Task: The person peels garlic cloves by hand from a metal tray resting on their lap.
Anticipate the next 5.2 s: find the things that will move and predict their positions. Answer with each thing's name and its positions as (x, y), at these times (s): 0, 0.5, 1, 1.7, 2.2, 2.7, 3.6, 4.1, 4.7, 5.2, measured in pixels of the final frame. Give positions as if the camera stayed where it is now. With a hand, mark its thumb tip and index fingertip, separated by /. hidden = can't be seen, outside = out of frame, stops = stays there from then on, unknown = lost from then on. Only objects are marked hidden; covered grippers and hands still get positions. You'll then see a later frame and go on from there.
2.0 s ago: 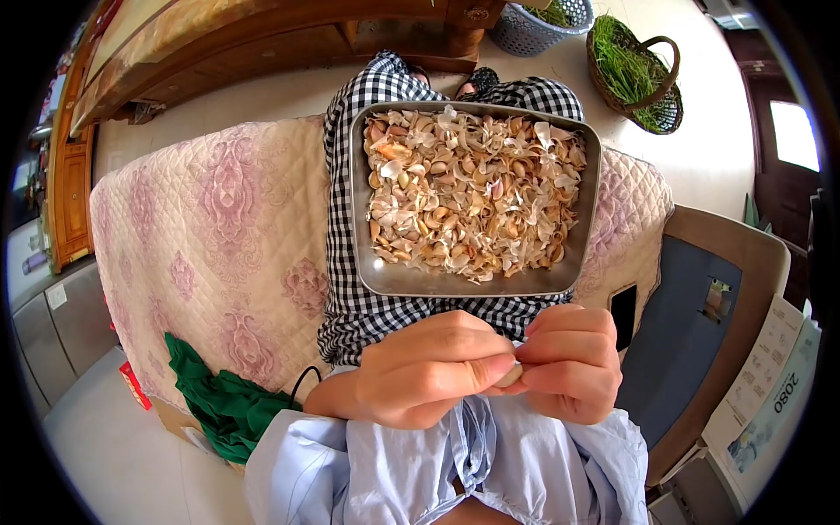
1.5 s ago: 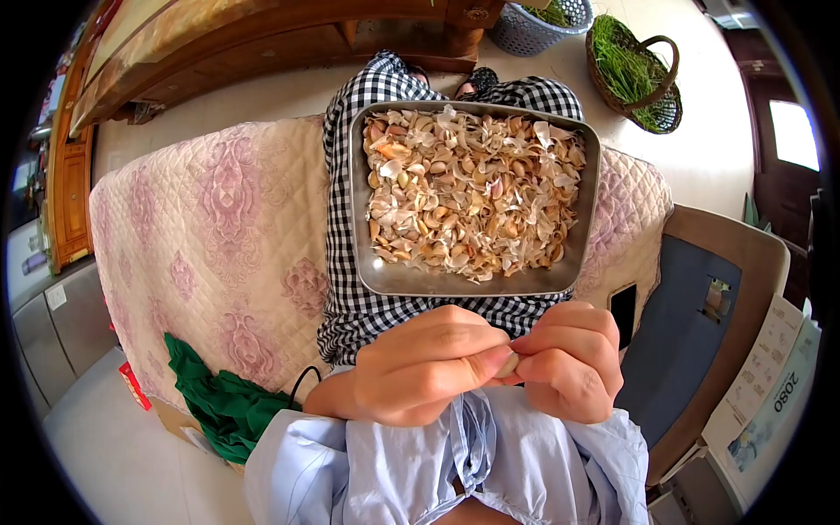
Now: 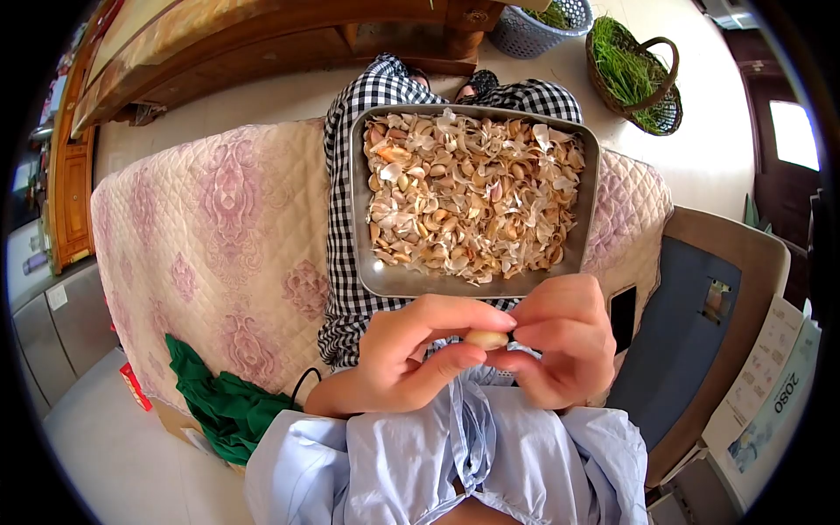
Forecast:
garlic clove: (486, 339) (488, 354) (489, 355) (484, 350) (493, 352) (474, 346) (487, 349) (484, 344) (466, 320) (457, 314)
left hand: (479, 353)/(497, 308) (482, 378)/(499, 329) (489, 370)/(490, 334) (479, 369)/(489, 325) (492, 364)/(501, 334) (461, 366)/(473, 320) (486, 373)/(477, 319) (486, 372)/(477, 317) (463, 334)/(456, 288) (439, 321)/(475, 285)
right hand: (489, 344)/(521, 315) (482, 357)/(512, 342) (482, 352)/(506, 339) (475, 350)/(508, 334) (482, 345)/(513, 333) (506, 392)/(531, 345) (477, 362)/(507, 371) (484, 355)/(515, 367) (490, 333)/(539, 358) (523, 241)/(538, 242)

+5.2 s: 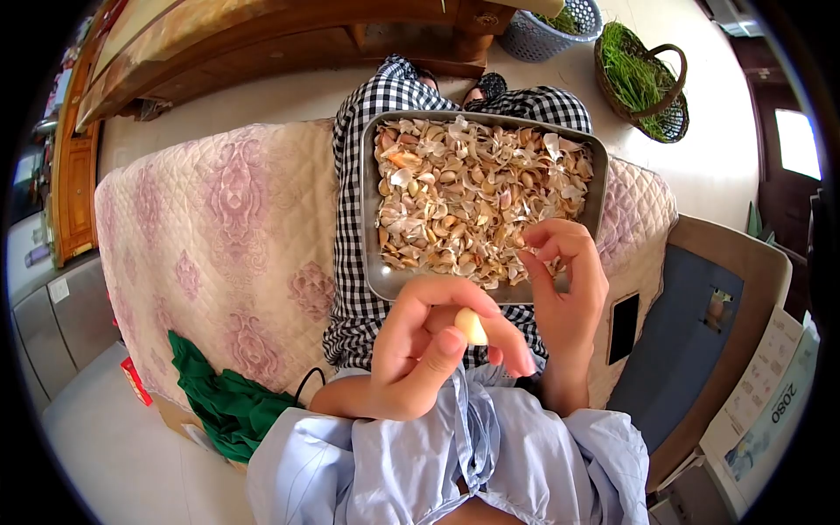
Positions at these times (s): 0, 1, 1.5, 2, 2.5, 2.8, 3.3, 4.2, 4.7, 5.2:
garlic clove: (470, 327) (493, 372) (495, 372) (499, 375) (481, 354) (473, 334) (467, 311) (465, 304) (467, 302) (487, 333)
left hand: (452, 333)/(488, 298) (500, 403)/(515, 340) (501, 405)/(523, 341) (499, 413)/(521, 345) (477, 385)/(492, 332) (460, 351)/(482, 312) (460, 330)/(469, 291) (456, 318)/(470, 285) (459, 310)/(475, 284) (480, 343)/(486, 312)
right hand: (531, 251)/(547, 253) (486, 378)/(539, 378) (480, 381)/(544, 384) (500, 382)/(548, 378) (509, 372)/(579, 385) (534, 275)/(574, 279) (551, 239)/(573, 230) (572, 262)/(594, 258) (563, 259)/(569, 250) (476, 350)/(506, 330)

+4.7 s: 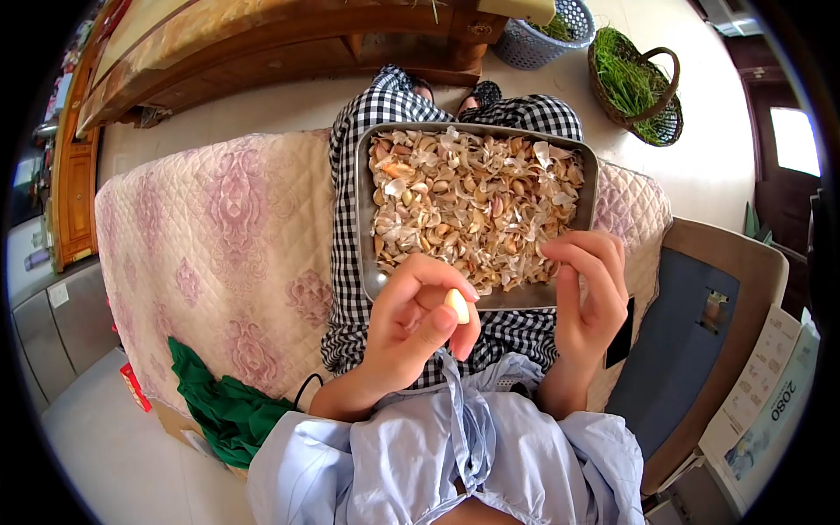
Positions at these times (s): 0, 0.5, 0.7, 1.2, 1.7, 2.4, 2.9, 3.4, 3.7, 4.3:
garlic clove: (455, 306) (475, 336) (477, 339) (479, 348) (479, 352) (478, 341) (484, 354) (481, 345) (458, 306) (456, 301)
left hand: (447, 313)/(464, 289) (468, 345)/(475, 316) (463, 345)/(475, 321) (462, 353)/(481, 329) (467, 365)/(480, 331) (462, 355)/(479, 319) (468, 365)/(484, 330) (473, 356)/(481, 321) (446, 315)/(459, 286) (441, 308)/(458, 281)
right hand: (552, 264)/(556, 256) (466, 352)/(493, 333) (466, 352)/(496, 334) (467, 361)/(499, 343) (465, 369)/(500, 341) (484, 348)/(521, 319) (476, 361)/(509, 348) (481, 359)/(514, 340) (518, 276)/(530, 267) (539, 275)/(569, 272)

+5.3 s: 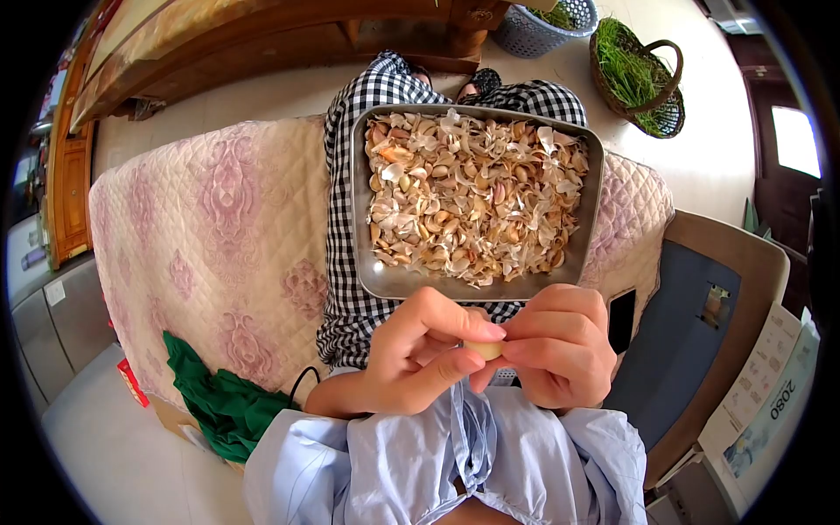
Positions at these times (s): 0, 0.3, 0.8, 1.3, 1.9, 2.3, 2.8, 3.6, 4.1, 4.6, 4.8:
garlic clove: (483, 348) (482, 351) (483, 353) (488, 356) (489, 344) (491, 343) (498, 345) (492, 334) (492, 355) (503, 370) (506, 376)
left hand: (476, 358)/(485, 324) (477, 366)/(487, 333) (473, 367)/(485, 331) (474, 368)/(490, 330) (473, 355)/(483, 320) (469, 344)/(485, 320) (492, 355)/(490, 323) (486, 349)/(502, 311) (490, 374)/(496, 330) (504, 383)/(510, 348) (508, 386)/(516, 359)
right hand: (474, 357)/(513, 330) (478, 355)/(507, 341) (477, 351)/(509, 340) (476, 362)/(508, 339) (506, 333)/(532, 335) (515, 283)/(535, 265) (496, 349)/(528, 326) (514, 338)/(541, 327) (530, 303)/(553, 289) (500, 382)/(523, 351) (505, 384)/(521, 356)

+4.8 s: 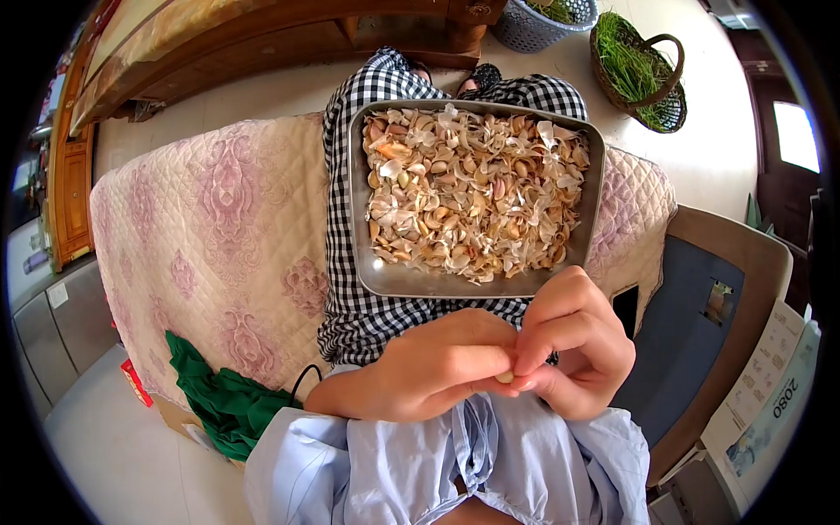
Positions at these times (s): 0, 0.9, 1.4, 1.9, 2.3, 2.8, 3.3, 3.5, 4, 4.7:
garlic clove: (504, 375) (502, 373) (499, 366) (494, 356) (494, 347) (510, 353) (500, 368) (499, 362) (497, 360) (500, 371)
left hand: (507, 385)/(515, 358) (503, 403)/(506, 349) (500, 395)/(499, 337) (488, 388)/(494, 338) (487, 373)/(496, 312) (497, 364)/(499, 316) (499, 377)/(508, 340) (494, 378)/(499, 340) (489, 375)/(493, 339) (493, 377)/(500, 350)
right hand: (503, 384)/(519, 356) (507, 387)/(524, 355) (505, 382)/(521, 358) (522, 324)/(536, 310) (512, 354)/(522, 332) (495, 366)/(511, 332) (482, 381)/(509, 354) (484, 372)/(505, 359) (479, 366)/(505, 355) (491, 382)/(512, 352)

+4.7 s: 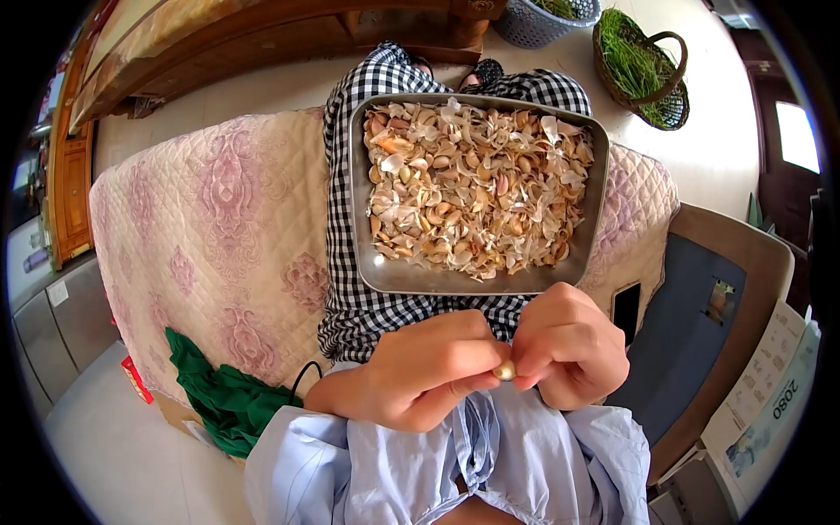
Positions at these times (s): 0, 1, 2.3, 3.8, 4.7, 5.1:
garlic clove: (504, 370) (498, 327) (480, 341) hidden (492, 331) (493, 328)
left hand: (497, 377)/(504, 349) (485, 332)/(495, 291) (470, 355)/(480, 314) (492, 331)/(499, 311) (489, 337)/(494, 305) (484, 334)/(489, 302)
right hand: (494, 382)/(517, 351) (495, 345)/(522, 319) (485, 341)/(508, 332) (489, 326)/(512, 302) (496, 323)/(519, 324) (496, 330)/(521, 312)

